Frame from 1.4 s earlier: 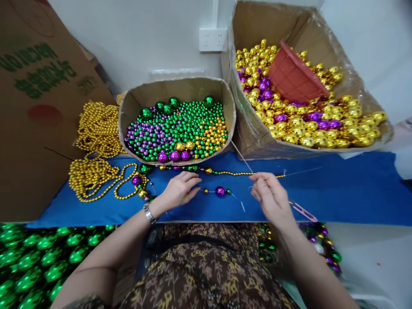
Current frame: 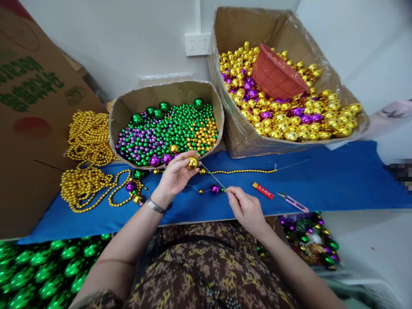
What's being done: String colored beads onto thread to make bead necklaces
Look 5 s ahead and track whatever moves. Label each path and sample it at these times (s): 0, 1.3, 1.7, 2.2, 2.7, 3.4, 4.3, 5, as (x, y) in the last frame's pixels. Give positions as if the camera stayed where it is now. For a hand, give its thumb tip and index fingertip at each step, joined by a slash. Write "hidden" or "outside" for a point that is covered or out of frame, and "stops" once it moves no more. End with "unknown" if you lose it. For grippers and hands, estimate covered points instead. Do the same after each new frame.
long beading needle: (214, 177) (222, 183) (215, 171) (218, 171) (216, 170) (209, 173) (209, 175) (226, 180)
large gold bead: (192, 163) (210, 173) (223, 180) (226, 178) (223, 178) (216, 181) (217, 180) (228, 184)
small purple bead: hidden hidden hidden hidden hidden hidden (193, 159) (222, 179)
left hand: (191, 159)/(195, 152) (213, 173)/(214, 165) (193, 150)/(196, 147) (191, 143)/(189, 143) (156, 140)/(157, 138) (152, 149)/(156, 146) (192, 156)/(188, 155) (222, 175)/(221, 175)
right hand: (229, 194)/(223, 192) (229, 189)/(224, 188) (232, 188)/(228, 189) (233, 187)/(229, 188) (232, 187)/(227, 187) (225, 188)/(221, 189) (225, 189)/(220, 188) (231, 188)/(228, 187)

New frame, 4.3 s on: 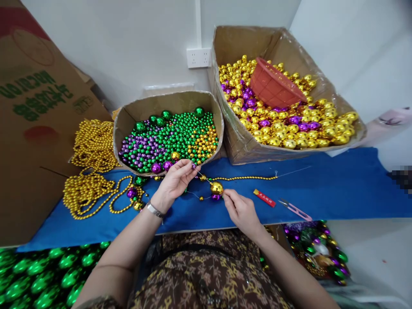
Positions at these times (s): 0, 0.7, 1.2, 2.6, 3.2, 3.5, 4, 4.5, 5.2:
long beading needle: (210, 182) (226, 187) (230, 178) (217, 173) (221, 177) (221, 177) (224, 184) (223, 183) (224, 171)
large gold bead: (216, 188) (227, 191) (231, 198) stops
small purple bead: (194, 167) (221, 186) hidden (233, 205) stops
large green bead: (200, 112) (200, 112) (200, 112) (203, 112) (203, 154) (202, 155) (210, 166) (210, 167) (230, 180)
left hand: (193, 163)/(189, 162) (222, 182)/(221, 182) (223, 172)/(223, 176) (206, 117)/(203, 108) (198, 146)/(201, 149) (197, 147)/(201, 151) (216, 169)/(211, 158) (215, 170)/(210, 159) (214, 149)/(220, 148)
right hand: (225, 196)/(221, 195) (232, 195)/(229, 194) (241, 185)/(236, 180) (229, 186)/(225, 188) (234, 192)/(228, 190) (235, 192)/(229, 190) (232, 192)/(227, 191) (232, 192)/(226, 191) (239, 190)/(235, 190)

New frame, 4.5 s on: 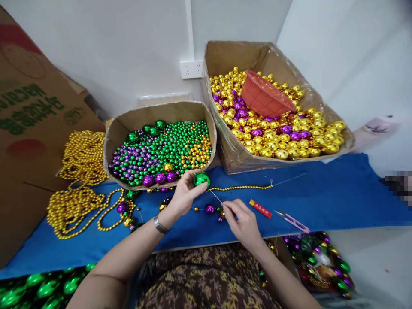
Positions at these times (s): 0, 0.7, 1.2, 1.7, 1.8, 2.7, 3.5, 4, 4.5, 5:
multicolored bead necklace: (148, 204) (148, 204) (148, 204) (148, 204) (148, 204) (148, 204) (148, 204) (148, 204) (168, 208) (162, 208)
long beading needle: (216, 197) (217, 184) (217, 188) (217, 188) (218, 188) (224, 185) (244, 191) (245, 189) (304, 178) (321, 176)
large green bead: (202, 181) (223, 193) (222, 193) (221, 193) (221, 193) (229, 191) (240, 210) (240, 210) (233, 212) (218, 207)
small gold bead: hidden hidden (203, 165) (202, 167) (202, 167) (215, 174) hidden hidden (230, 215) (230, 215)
left hand: (207, 184)/(202, 172) (208, 159)/(213, 158) (201, 159)/(204, 164) (198, 159)/(203, 167) (199, 159)/(203, 167) (212, 169)/(212, 170) (247, 190)/(250, 192) (245, 189)/(247, 185) (239, 221)/(238, 209) (223, 217)/(222, 198)
right hand: (225, 206)/(220, 205) (233, 203)/(229, 204) (231, 204)/(227, 204) (231, 205)/(226, 204) (231, 205)/(226, 204) (239, 199)/(235, 200) (248, 201)/(244, 195) (247, 202)/(243, 199) (285, 195)/(282, 194) (294, 192)/(293, 191)

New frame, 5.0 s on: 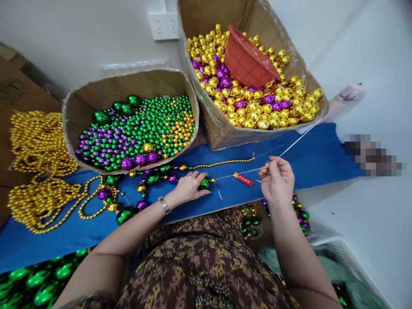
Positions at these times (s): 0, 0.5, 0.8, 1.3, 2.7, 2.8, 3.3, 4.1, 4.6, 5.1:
multicolored bead necklace: (143, 189) (137, 189) (140, 189) (140, 189) (140, 189) (140, 189) (140, 189) (140, 189) (140, 189) (151, 183)
long beading needle: (296, 142) (275, 147) (248, 148) (231, 153) (201, 176) (202, 176) (208, 162) (208, 164) (227, 175) (268, 155)
large purple bead: (140, 160) (140, 160) (145, 158) (154, 154) (186, 161) (188, 161) (215, 172) (216, 173) (227, 179) (231, 180)
left hand: (209, 190)/(207, 174) (206, 188)/(205, 170) (171, 160)/(171, 156) (161, 154)/(160, 150) (192, 162)/(186, 149) (194, 164)/(189, 150) (167, 132)/(169, 134) (192, 144)/(195, 145) (227, 172)/(228, 174) (240, 174)/(239, 178)
right hand: (272, 159)/(271, 159) (264, 159)/(264, 158) (241, 168)/(240, 165) (227, 176)/(224, 173) (213, 187)/(208, 186) (214, 187)/(209, 185) (223, 180)/(219, 180) (222, 183)/(217, 181) (229, 181)/(225, 177) (253, 163)/(251, 165)

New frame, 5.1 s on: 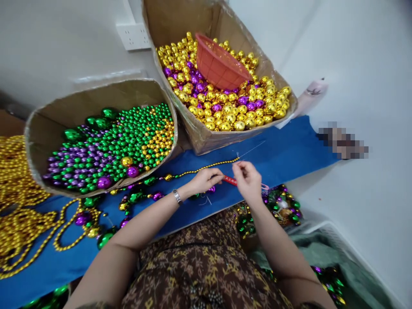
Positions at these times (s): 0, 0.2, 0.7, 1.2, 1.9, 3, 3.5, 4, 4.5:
multicolored bead necklace: (126, 204) (127, 204) (132, 202) (129, 202) (135, 200) (123, 209) (123, 215) (142, 220) (127, 228)
long beading needle: (238, 160) (256, 158) (288, 150) (287, 163) (279, 171) stops
left hand: (223, 177)/(223, 182) (223, 174)/(221, 179) (223, 171)/(219, 178) (224, 162)/(222, 167) (227, 160)/(222, 165) (219, 154)/(216, 159) (217, 157)/(214, 165) (214, 155)/(212, 163) (213, 168)/(208, 175)
right hand: (234, 166)/(233, 167) (265, 149)/(263, 155) (296, 145)/(290, 151) (295, 152)/(294, 161) (243, 154)/(241, 153) (230, 158)/(226, 158) (225, 147)/(228, 155) (230, 23)/(222, 67) unknown

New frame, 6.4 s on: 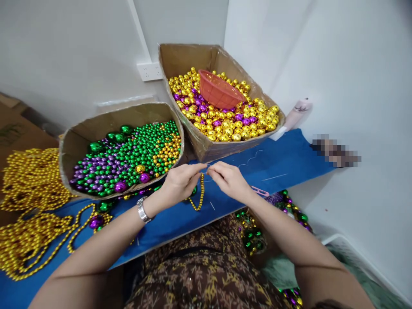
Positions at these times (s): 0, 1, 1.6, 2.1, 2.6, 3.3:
multicolored bead necklace: (148, 196) (142, 197) (146, 205) (140, 199) (144, 205) (149, 203)
large gold bead: (179, 205) (179, 205) (179, 205) hidden hidden (158, 194)
large green bead: (192, 191) (189, 194) (194, 189) (185, 191) (184, 189) (175, 171)
large purple bead: hidden hidden (194, 182) (186, 184) (185, 181) (180, 156)
left hand: (199, 174)/(208, 167) (199, 176)/(204, 167) (181, 176)/(182, 181) (178, 170)/(179, 177) (177, 164)/(173, 173) (180, 121)/(178, 134)
right hand: (206, 174)/(204, 179) (202, 179)/(203, 185) (207, 181)/(209, 186) (220, 173)/(221, 180) (214, 160)/(217, 167) (194, 148)/(204, 153)

